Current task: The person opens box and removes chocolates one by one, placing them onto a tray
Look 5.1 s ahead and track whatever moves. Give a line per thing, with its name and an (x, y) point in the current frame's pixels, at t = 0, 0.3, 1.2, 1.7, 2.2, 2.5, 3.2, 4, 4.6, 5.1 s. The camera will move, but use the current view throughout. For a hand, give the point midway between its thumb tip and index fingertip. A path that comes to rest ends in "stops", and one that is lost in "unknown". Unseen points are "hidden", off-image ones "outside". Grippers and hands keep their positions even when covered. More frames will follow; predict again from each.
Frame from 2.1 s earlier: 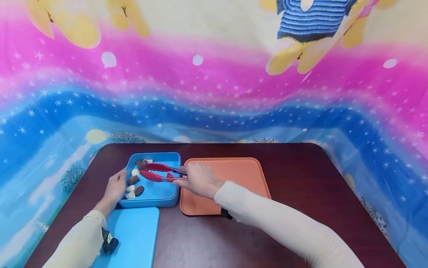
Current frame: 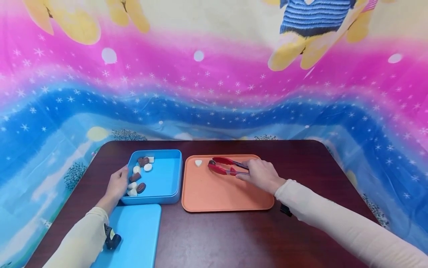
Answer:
red kitchen tongs: (233, 167) (232, 164) (199, 170) (184, 172) (175, 171) (171, 172) (167, 172) (164, 173) (165, 171) (175, 172)
right hand: (240, 172) (238, 168) (207, 174) (195, 181) (183, 178) (179, 176) (175, 178) (174, 180) (174, 177) (184, 180)

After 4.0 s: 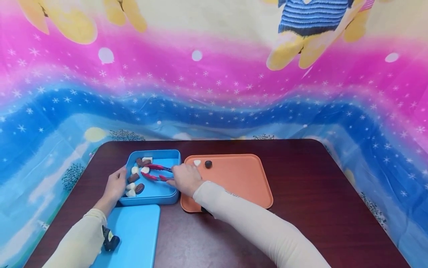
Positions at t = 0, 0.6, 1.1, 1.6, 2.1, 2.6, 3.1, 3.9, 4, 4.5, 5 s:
red kitchen tongs: (163, 173) (164, 171) (173, 172) (188, 173) (207, 175) (223, 178) (236, 179) (241, 181) (242, 181) (244, 175) (218, 175)
white round chocolate: (145, 170) (143, 167) (151, 167) (163, 167) (181, 168) (198, 170) (212, 172) (217, 174) stops
right hand: (172, 180) (173, 177) (183, 180) (195, 178) (214, 181) (230, 183) (243, 184) (249, 187) (250, 186) (249, 178) (224, 180)

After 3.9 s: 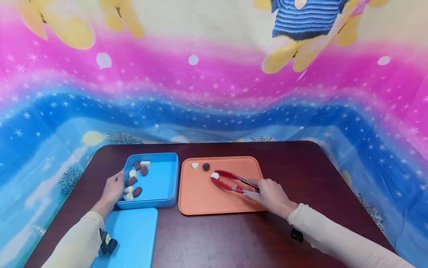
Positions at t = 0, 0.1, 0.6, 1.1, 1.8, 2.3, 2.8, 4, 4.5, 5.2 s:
red kitchen tongs: (239, 183) (240, 183) (241, 177) (215, 177) (195, 179) (183, 177) (169, 179) (164, 174) (163, 174) (170, 176)
right hand: (247, 189) (247, 188) (246, 180) (221, 182) (203, 185) (192, 183) (177, 183) (171, 181) (171, 180) (178, 181)

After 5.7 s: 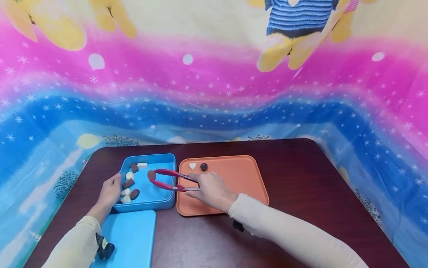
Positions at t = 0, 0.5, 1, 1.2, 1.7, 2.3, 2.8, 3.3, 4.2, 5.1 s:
red kitchen tongs: (179, 181) (192, 184) (206, 185) (212, 186) (220, 188) (222, 189) (217, 185) (204, 182) (174, 179) (157, 188)
brown oval chocolate: (152, 175) (163, 177) (176, 176) (182, 177) (192, 180) stops
right hand: (188, 187) (200, 190) (215, 190) (221, 190) (228, 193) (230, 195) (225, 188) (210, 189) (183, 183) (164, 189)

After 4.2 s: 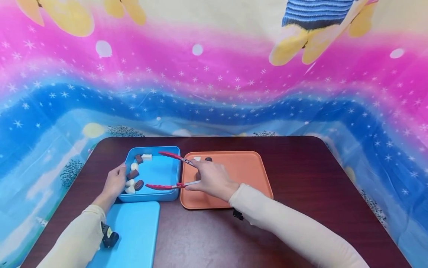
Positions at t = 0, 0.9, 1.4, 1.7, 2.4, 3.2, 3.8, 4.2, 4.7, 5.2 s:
red kitchen tongs: (180, 173) (163, 181) (161, 179) (159, 181) (160, 182) (172, 177) (180, 177) (192, 174) (218, 176) (242, 174)
white heart-shaped chocolate: (130, 190) (130, 190) (130, 190) (130, 190) (134, 185) (144, 176) (151, 173) (162, 168) (186, 166) (211, 163)
right hand: (189, 177) (170, 182) (167, 181) (167, 182) (167, 184) (178, 180) (189, 184) (202, 180) (227, 180) (252, 180)

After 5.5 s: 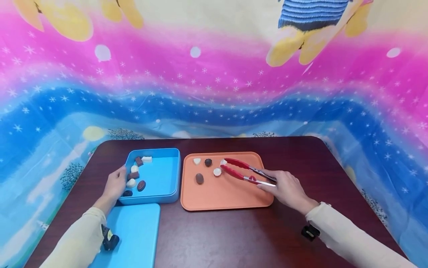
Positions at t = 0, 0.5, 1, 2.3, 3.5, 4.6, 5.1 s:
red kitchen tongs: (252, 173) (255, 175) (258, 173) (218, 170) (184, 175) (166, 180) (164, 182)
white heart-shaped chocolate: (223, 162) (229, 166) stops
right hand: (262, 180) (265, 180) (268, 178) (225, 179) (191, 180) (174, 180) (172, 182)

